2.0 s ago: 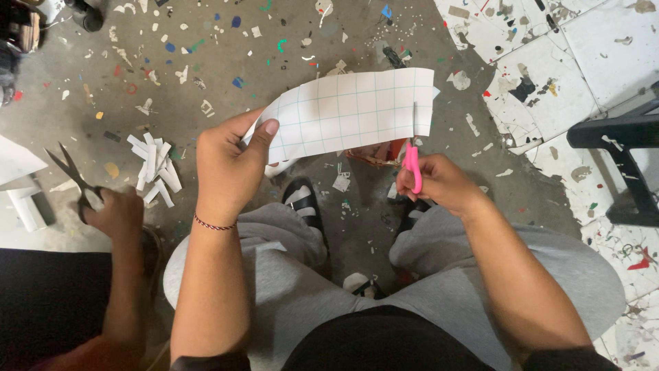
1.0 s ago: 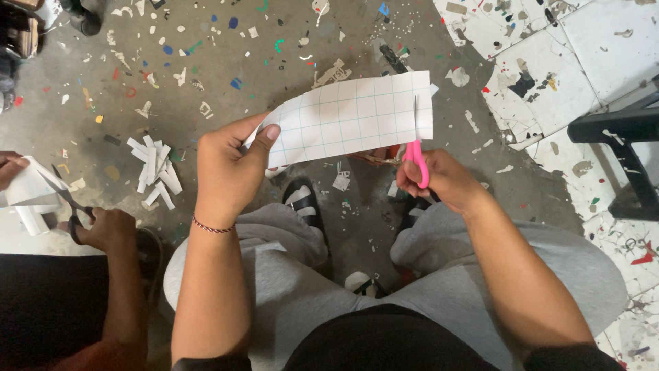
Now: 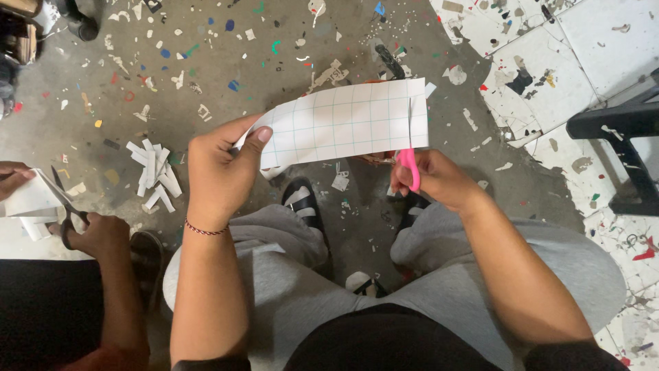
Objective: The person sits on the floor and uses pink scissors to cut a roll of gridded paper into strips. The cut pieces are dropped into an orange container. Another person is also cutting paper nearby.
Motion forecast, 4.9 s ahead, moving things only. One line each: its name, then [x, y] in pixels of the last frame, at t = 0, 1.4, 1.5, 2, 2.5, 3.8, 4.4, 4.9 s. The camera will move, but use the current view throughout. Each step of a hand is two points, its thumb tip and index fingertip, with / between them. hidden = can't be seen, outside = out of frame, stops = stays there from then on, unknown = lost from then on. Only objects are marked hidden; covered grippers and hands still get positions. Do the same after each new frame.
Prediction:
pink-handled scissors: [410, 155] [411, 148] [412, 149] [407, 142] [402, 139] [384, 159] [388, 152] [391, 151]
white gridded paper sheet: [340, 122] [344, 132] [344, 132] [339, 137] [342, 138] [323, 101] [341, 113] [334, 115]
left hand: [268, 131]/[267, 115] [278, 138]/[276, 123] [278, 138]/[277, 124] [286, 132]/[289, 119] [291, 132]/[295, 122] [287, 127]/[284, 103] [295, 138]/[298, 112] [288, 132]/[294, 115]
right hand: [399, 173]/[398, 178] [399, 162]/[397, 174] [400, 161]/[397, 174] [411, 152]/[397, 173] [393, 153]/[392, 166] [370, 178]/[393, 192] [373, 172]/[390, 187] [383, 166]/[385, 188]

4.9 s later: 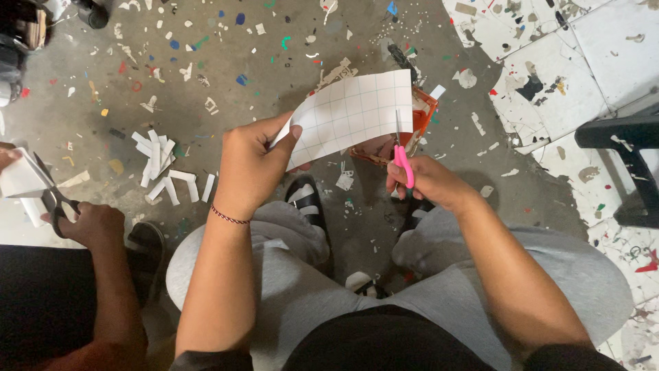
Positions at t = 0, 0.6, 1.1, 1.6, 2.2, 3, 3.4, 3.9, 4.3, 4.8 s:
pink-handled scissors: [399, 153] [402, 152] [406, 150] [413, 149] [409, 147] [413, 148] [414, 147] [420, 142] [420, 131] [384, 174]
white gridded paper sheet: [346, 113] [342, 110] [346, 116] [351, 119] [350, 121] [353, 131] [354, 132] [352, 143] [331, 123] [337, 108]
left hand: [299, 128]/[305, 112] [289, 129]/[296, 115] [292, 134]/[300, 122] [294, 137]/[302, 126] [295, 137]/[303, 126] [300, 143]/[306, 128] [301, 144]/[308, 131] [303, 148]/[311, 136] [292, 130]/[297, 126] [301, 126]/[301, 106]
right hand: [391, 167]/[392, 189] [398, 182]/[400, 191] [401, 178]/[408, 189] [406, 176]/[410, 188] [406, 168]/[400, 187] [406, 174]/[407, 183] [405, 173]/[407, 182] [409, 162]/[407, 172] [407, 144]/[402, 163] [373, 197]/[385, 202]

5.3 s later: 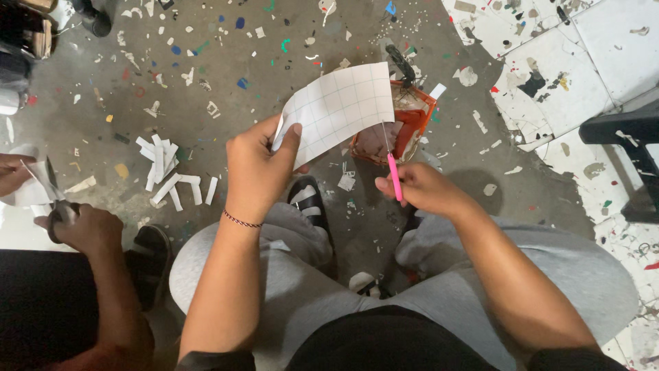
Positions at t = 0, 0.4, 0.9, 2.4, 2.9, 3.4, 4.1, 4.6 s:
pink-handled scissors: [391, 163] [392, 164] [396, 159] [409, 158] [419, 161] [423, 152] [408, 131] [393, 157]
white gridded paper sheet: [334, 107] [331, 107] [345, 118] [352, 128] [360, 138] [364, 143] [347, 114] [348, 106]
left hand: [298, 128]/[299, 116] [295, 129]/[297, 121] [299, 134]/[304, 125] [309, 145]/[316, 140] [317, 151]/[324, 149] [323, 150]/[330, 150] [315, 122]/[319, 123] [317, 123]/[320, 107]
right hand: [381, 184]/[394, 199] [382, 184]/[388, 198] [389, 181]/[390, 194] [403, 190]/[407, 196] [412, 183]/[416, 188] [410, 169]/[410, 181] [394, 146]/[400, 160] [383, 178]/[391, 190]

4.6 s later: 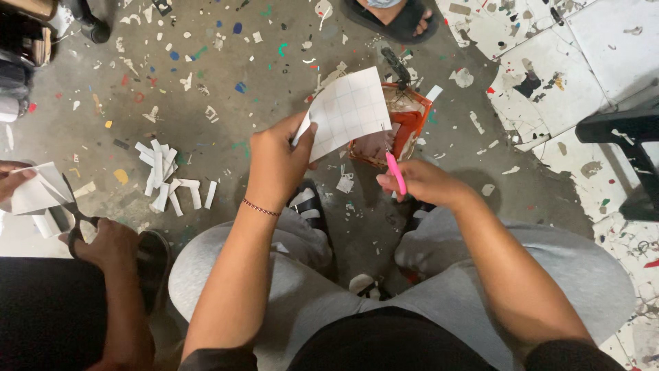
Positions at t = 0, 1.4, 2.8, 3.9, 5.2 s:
pink-handled scissors: [390, 160] [396, 156] [412, 156] [409, 143] [385, 162]
white gridded paper sheet: [344, 110] [348, 117] [366, 138] [354, 142] [353, 123]
left hand: [314, 127]/[316, 111] [314, 134]/[317, 135] [332, 150]/[339, 144] [327, 148]/[331, 143] [326, 137]/[329, 125]
right hand: [381, 180]/[389, 192] [392, 187]/[394, 193] [404, 180]/[402, 179] [404, 165]/[404, 174] [381, 185]/[384, 195]

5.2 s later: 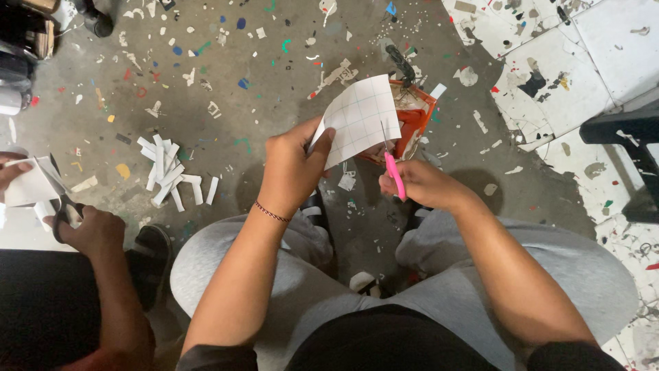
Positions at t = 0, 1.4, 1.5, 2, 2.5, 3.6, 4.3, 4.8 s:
pink-handled scissors: [389, 160] [401, 158] [404, 158] [412, 157] [416, 151] [427, 127] [455, 119] [453, 120]
white gridded paper sheet: [358, 118] [369, 130] [369, 134] [376, 142] [377, 151] [368, 133] [384, 128] [383, 130]
left hand: [331, 133]/[334, 121] [341, 144]/[346, 137] [343, 146]/[347, 141] [350, 152]/[353, 147] [354, 155]/[359, 149] [349, 141]/[346, 121] [362, 146]/[364, 136] [361, 145]/[364, 132]
right hand: [385, 182]/[387, 192] [398, 185]/[397, 190] [399, 186]/[400, 193] [399, 181]/[398, 182] [403, 177]/[401, 179] [413, 140]/[410, 148] [424, 134]/[435, 135] [420, 139]/[430, 139]

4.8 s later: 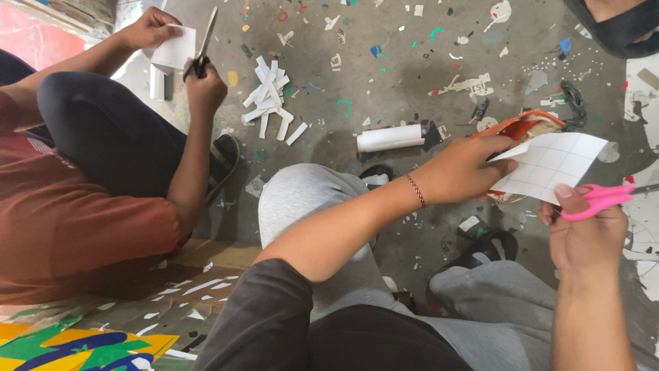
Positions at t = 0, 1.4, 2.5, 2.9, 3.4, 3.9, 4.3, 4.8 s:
pink-handled scissors: [615, 196] [498, 218] [502, 215] [506, 215] [497, 213] [509, 215] [515, 219] [528, 221]
white gridded paper sheet: [548, 165] [529, 132] [528, 154] [525, 151] [526, 149] [530, 163] [529, 176] [527, 184]
left hand: [514, 167]/[521, 157] [504, 134]/[499, 131] [506, 158]/[498, 159] [505, 155]/[501, 157] [506, 153]/[499, 158] [511, 167]/[499, 174] [513, 178]/[503, 183] [518, 186]/[509, 193]
right hand: [562, 194]/[572, 200] [473, 242]/[466, 233] [481, 234]/[471, 241] [484, 234]/[473, 242] [480, 238]/[472, 242] [484, 236]/[479, 243] [493, 232]/[484, 243] [499, 232]/[491, 242]

